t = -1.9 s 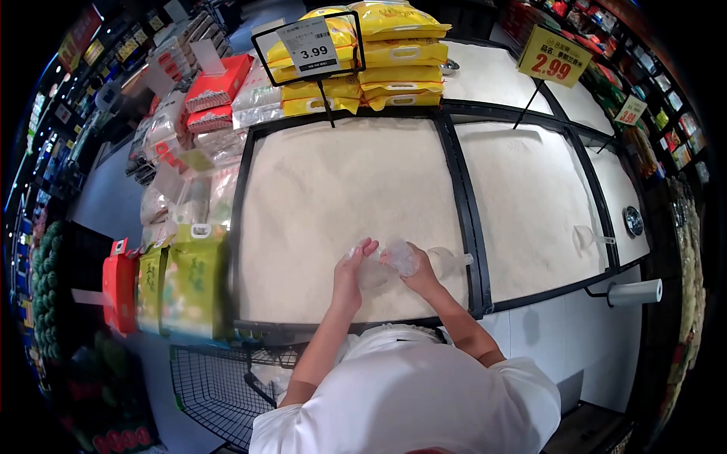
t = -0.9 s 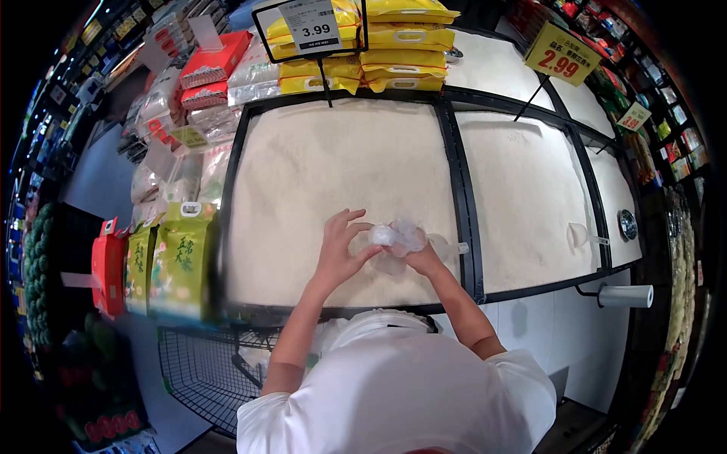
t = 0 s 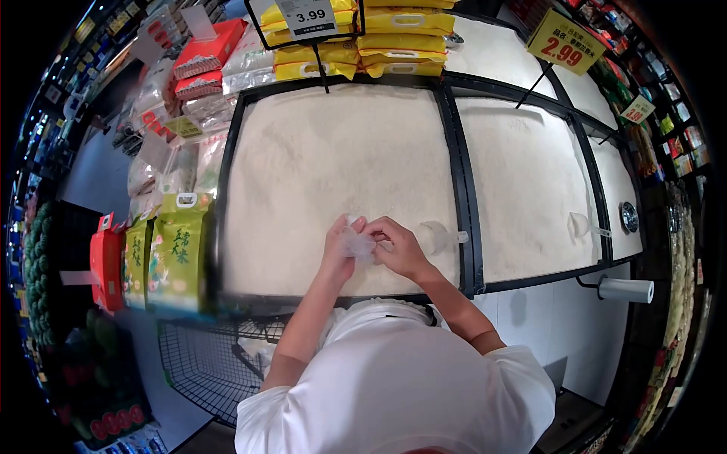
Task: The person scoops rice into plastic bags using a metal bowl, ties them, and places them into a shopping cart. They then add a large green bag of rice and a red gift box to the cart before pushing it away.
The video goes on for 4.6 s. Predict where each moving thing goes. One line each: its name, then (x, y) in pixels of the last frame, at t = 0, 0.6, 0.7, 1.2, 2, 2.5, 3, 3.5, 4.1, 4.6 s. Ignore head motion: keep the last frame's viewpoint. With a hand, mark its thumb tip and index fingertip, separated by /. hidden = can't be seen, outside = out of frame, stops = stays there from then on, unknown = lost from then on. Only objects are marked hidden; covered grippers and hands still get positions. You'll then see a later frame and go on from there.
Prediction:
small clear plastic bag of rice: (360, 244) (389, 237) (386, 236) (372, 252) (322, 262) (324, 306) (298, 366) (252, 430) (237, 404) (242, 385)
left hand: (361, 220)/(359, 223) (389, 252)/(382, 246) (384, 243)/(376, 242) (364, 230)/(368, 233) (329, 259)/(330, 250) (321, 317)/(316, 305) (287, 385)/(279, 384) (238, 442)/(230, 439) (228, 405)/(222, 403) (237, 387)/(234, 385)
right hand: (375, 248)/(366, 235) (386, 232)/(384, 218) (382, 229)/(380, 217) (385, 239)/(380, 231) (345, 249)/(344, 237) (328, 298)/(321, 289) (298, 381)/(281, 371) (244, 433)/(236, 433) (250, 420)/(238, 414) (282, 396)/(273, 393)

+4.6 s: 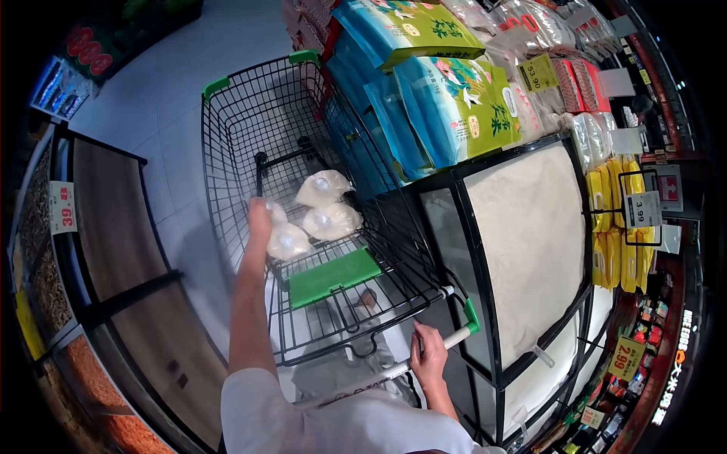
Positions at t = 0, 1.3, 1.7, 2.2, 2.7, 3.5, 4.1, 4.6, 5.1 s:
small clear plastic bag of rice: (274, 215) (203, 90) stops
black wire shopping cart with green trim: (309, 210) (272, 160) (252, 114) (235, 79) (215, 69) (217, 69) (207, 74) stops
large green bag of rice: (460, 107) (460, 107) (460, 107) (460, 107) (460, 107) (470, 104) (469, 110) (494, 57) outside
left hand: (268, 210)/(267, 203) (249, 317)/(236, 306) (167, 255)/(166, 261) (139, 188)/(139, 196) (117, 157)/(120, 163) (143, 76)/(131, 66) (435, 88)/(404, 110) (398, 53)/(415, 73) (249, 1)/(293, 9)
right hand: (417, 336)/(418, 325) (341, 296)/(350, 289) (335, 249)/(347, 218) (285, 189)/(286, 149) (241, 161)/(235, 116) (521, 89)/(528, 92) (510, 90)/(513, 102) (566, 47)/(569, 60) unknown

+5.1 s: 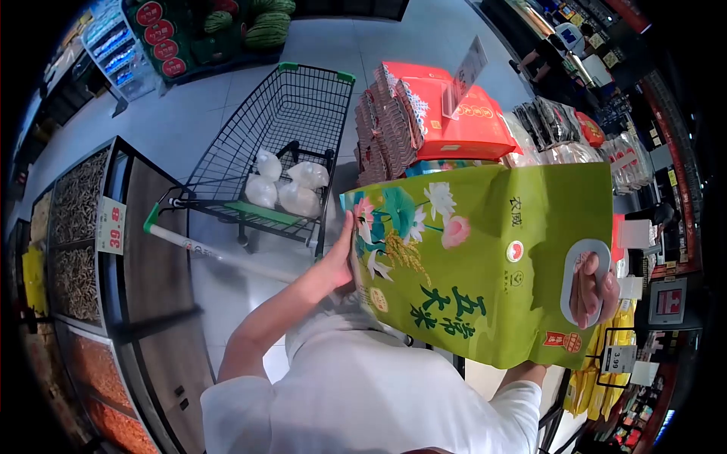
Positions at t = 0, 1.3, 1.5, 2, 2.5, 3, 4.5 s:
black wire shopping cart with green trim: (278, 161) (278, 161) (278, 161) (278, 161) (281, 164) (276, 138) (322, 59)
large green bag of rice: (477, 261) (309, 84) (318, 106) (331, 104) (435, 85) stops
left hand: (347, 208)/(379, 212) (263, 194)/(245, 192) (256, 204)/(240, 192) (258, 206)/(244, 193) (223, 238)/(202, 231) (208, 186)/(187, 181) (247, 42)/(240, 32)
right hand: (607, 273)/(590, 268) (310, 53)/(306, 55) (322, 79)/(321, 82) (345, 82)/(356, 79) (323, 197)/(339, 179) (305, 170)/(319, 156) (307, 70)/(322, 73)

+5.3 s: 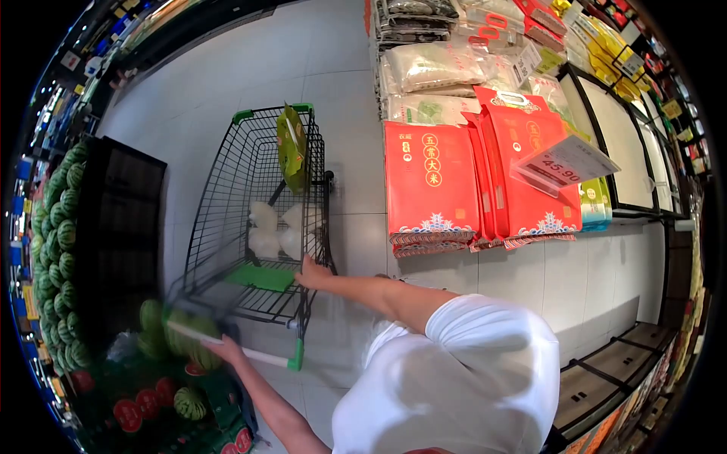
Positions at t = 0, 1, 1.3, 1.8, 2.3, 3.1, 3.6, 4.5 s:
black wire shopping cart with green trim: (264, 218) (263, 161) (269, 165) stops
red gift box of rice: (432, 179) (421, 180) (423, 186) (422, 189) (422, 176) (450, 202) (447, 208) (253, 85)
left hand: (221, 335)/(201, 339) (185, 247)/(165, 240) (187, 244)/(172, 242) (188, 236)/(175, 233) (186, 223)/(176, 213) (402, 194)/(405, 217) (412, 194)/(417, 211) (239, 119)/(251, 112)
right hand: (296, 274)/(307, 254) (399, 140)/(405, 131) (412, 132)/(420, 121) (405, 133)/(420, 136) (410, 138)/(419, 134) (402, 135)/(418, 129) (408, 138)/(425, 119) (236, 29)/(240, 24)

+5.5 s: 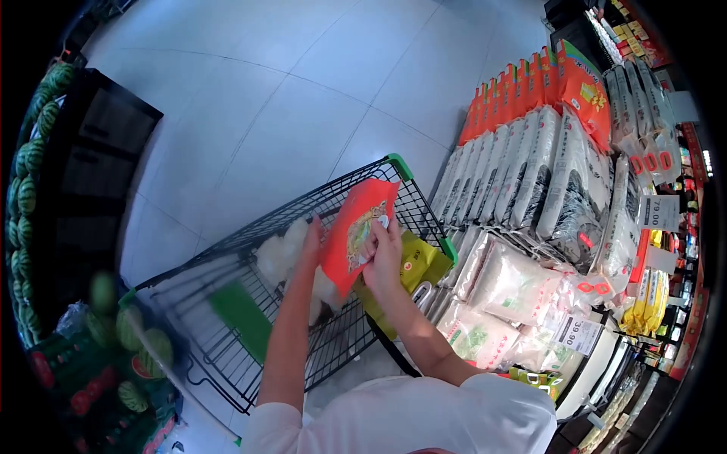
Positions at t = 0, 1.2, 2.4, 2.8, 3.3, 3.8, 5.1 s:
black wire shopping cart with green trim: (295, 278) (295, 278) (298, 272) (297, 269) (311, 245) (339, 184) (376, 75)
red gift box of rice: (357, 235) (373, 248) (409, 35) stops
left hand: (318, 218)/(328, 221) (345, 270)/(358, 264) (208, 358)/(193, 340) (193, 364)/(184, 354) (207, 350)/(201, 341) (242, 291)/(237, 279) (345, 89)/(334, 75)
right hand: (374, 224)/(379, 207) (395, 242)/(395, 248) (361, 358)/(384, 342) (362, 350)/(372, 343) (388, 304)/(395, 300) (386, 308)/(412, 286) (410, 125)/(423, 149)

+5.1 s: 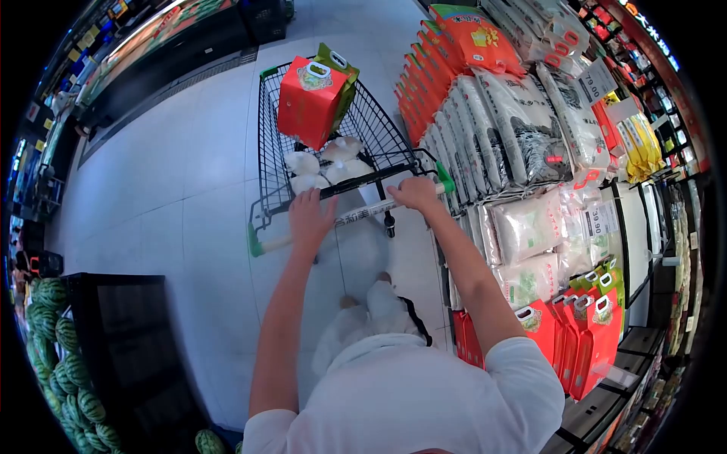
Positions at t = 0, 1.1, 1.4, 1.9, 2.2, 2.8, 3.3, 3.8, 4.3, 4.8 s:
black wire shopping cart with green trim: (329, 153) (292, 80) (283, 64) (270, 44) (277, 34) (300, 20) (312, 12) (324, 8) (340, 4) (354, 2)
left hand: (333, 198)/(317, 191) (262, 101)/(259, 95) (245, 83)/(244, 78) (233, 51)/(233, 47) (241, 37)/(242, 34) (265, 16)/(267, 14) (274, 5)/(277, 2) outside outside outside
right hand: (388, 189)/(405, 196) (307, 96)/(321, 110) (284, 80)/(297, 91) (266, 52)/(276, 60) (273, 38)/(281, 45) (293, 16)/(300, 24) (297, 6)/(302, 13) (307, 2)/(309, 8) outside outside

